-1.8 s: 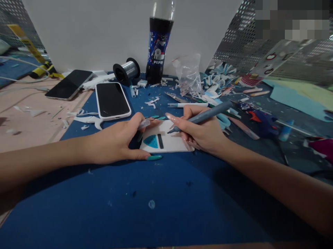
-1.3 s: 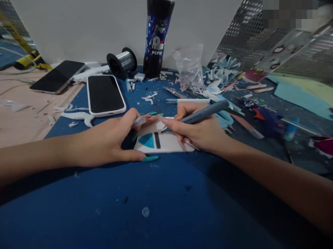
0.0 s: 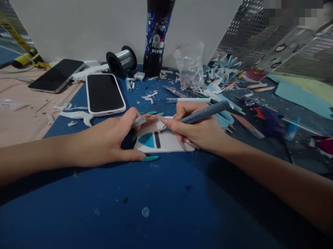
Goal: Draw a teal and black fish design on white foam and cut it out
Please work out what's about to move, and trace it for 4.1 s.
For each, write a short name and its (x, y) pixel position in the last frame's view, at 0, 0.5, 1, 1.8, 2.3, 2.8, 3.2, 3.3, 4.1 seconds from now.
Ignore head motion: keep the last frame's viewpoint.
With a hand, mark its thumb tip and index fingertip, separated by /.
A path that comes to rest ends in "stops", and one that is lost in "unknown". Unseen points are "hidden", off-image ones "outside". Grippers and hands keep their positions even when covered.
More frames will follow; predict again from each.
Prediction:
left hand: (151, 155)/(131, 131) (149, 152)/(132, 132) (148, 151)/(134, 132) (144, 150)/(130, 132) (147, 152)/(136, 132) (147, 152)/(133, 133) unknown
right hand: (156, 122)/(186, 127) (153, 126)/(187, 128) (157, 125)/(189, 128) (159, 135)/(189, 132) (161, 138)/(189, 133) (161, 139)/(189, 136) (161, 137)/(189, 137) (160, 135)/(189, 136) (156, 124)/(189, 126)

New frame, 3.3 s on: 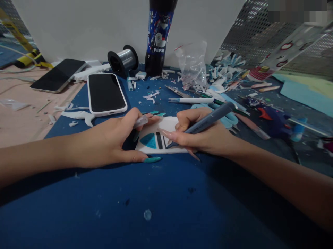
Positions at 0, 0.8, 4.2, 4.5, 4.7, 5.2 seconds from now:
right hand: (162, 136)/(193, 137) (158, 124)/(192, 127) (165, 143)/(193, 139) (164, 142)/(193, 138) (163, 141)/(193, 137) (162, 136)/(192, 133)

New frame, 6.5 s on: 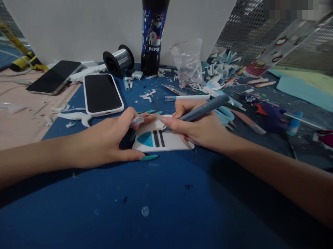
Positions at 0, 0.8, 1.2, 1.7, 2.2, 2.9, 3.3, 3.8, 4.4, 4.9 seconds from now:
blue-grey marker pen: (198, 113) (202, 110) (195, 114) (195, 114) (195, 114) (196, 117) stops
right hand: (154, 124)/(188, 124) (163, 112)/(190, 120) (155, 126)/(187, 125) (155, 126)/(187, 125) (155, 126)/(187, 125) (156, 131)/(187, 128) (155, 135)/(187, 130) (158, 134)/(186, 132) (159, 141)/(186, 133) (156, 134)/(186, 128)

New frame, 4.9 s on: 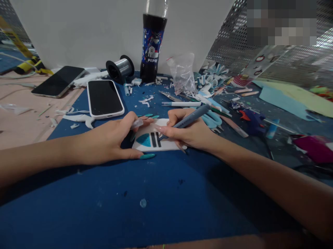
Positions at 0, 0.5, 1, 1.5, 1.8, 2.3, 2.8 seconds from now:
right hand: (154, 135)/(180, 130) (155, 130)/(179, 130) stops

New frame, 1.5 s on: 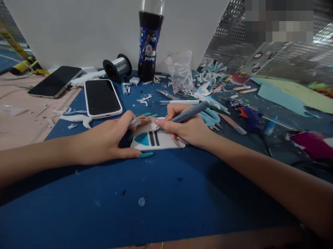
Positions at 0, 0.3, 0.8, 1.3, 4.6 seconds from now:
right hand: (151, 125)/(177, 125) (152, 125)/(178, 126) (151, 125)/(177, 125) (151, 127)/(178, 127) (149, 119)/(175, 124)

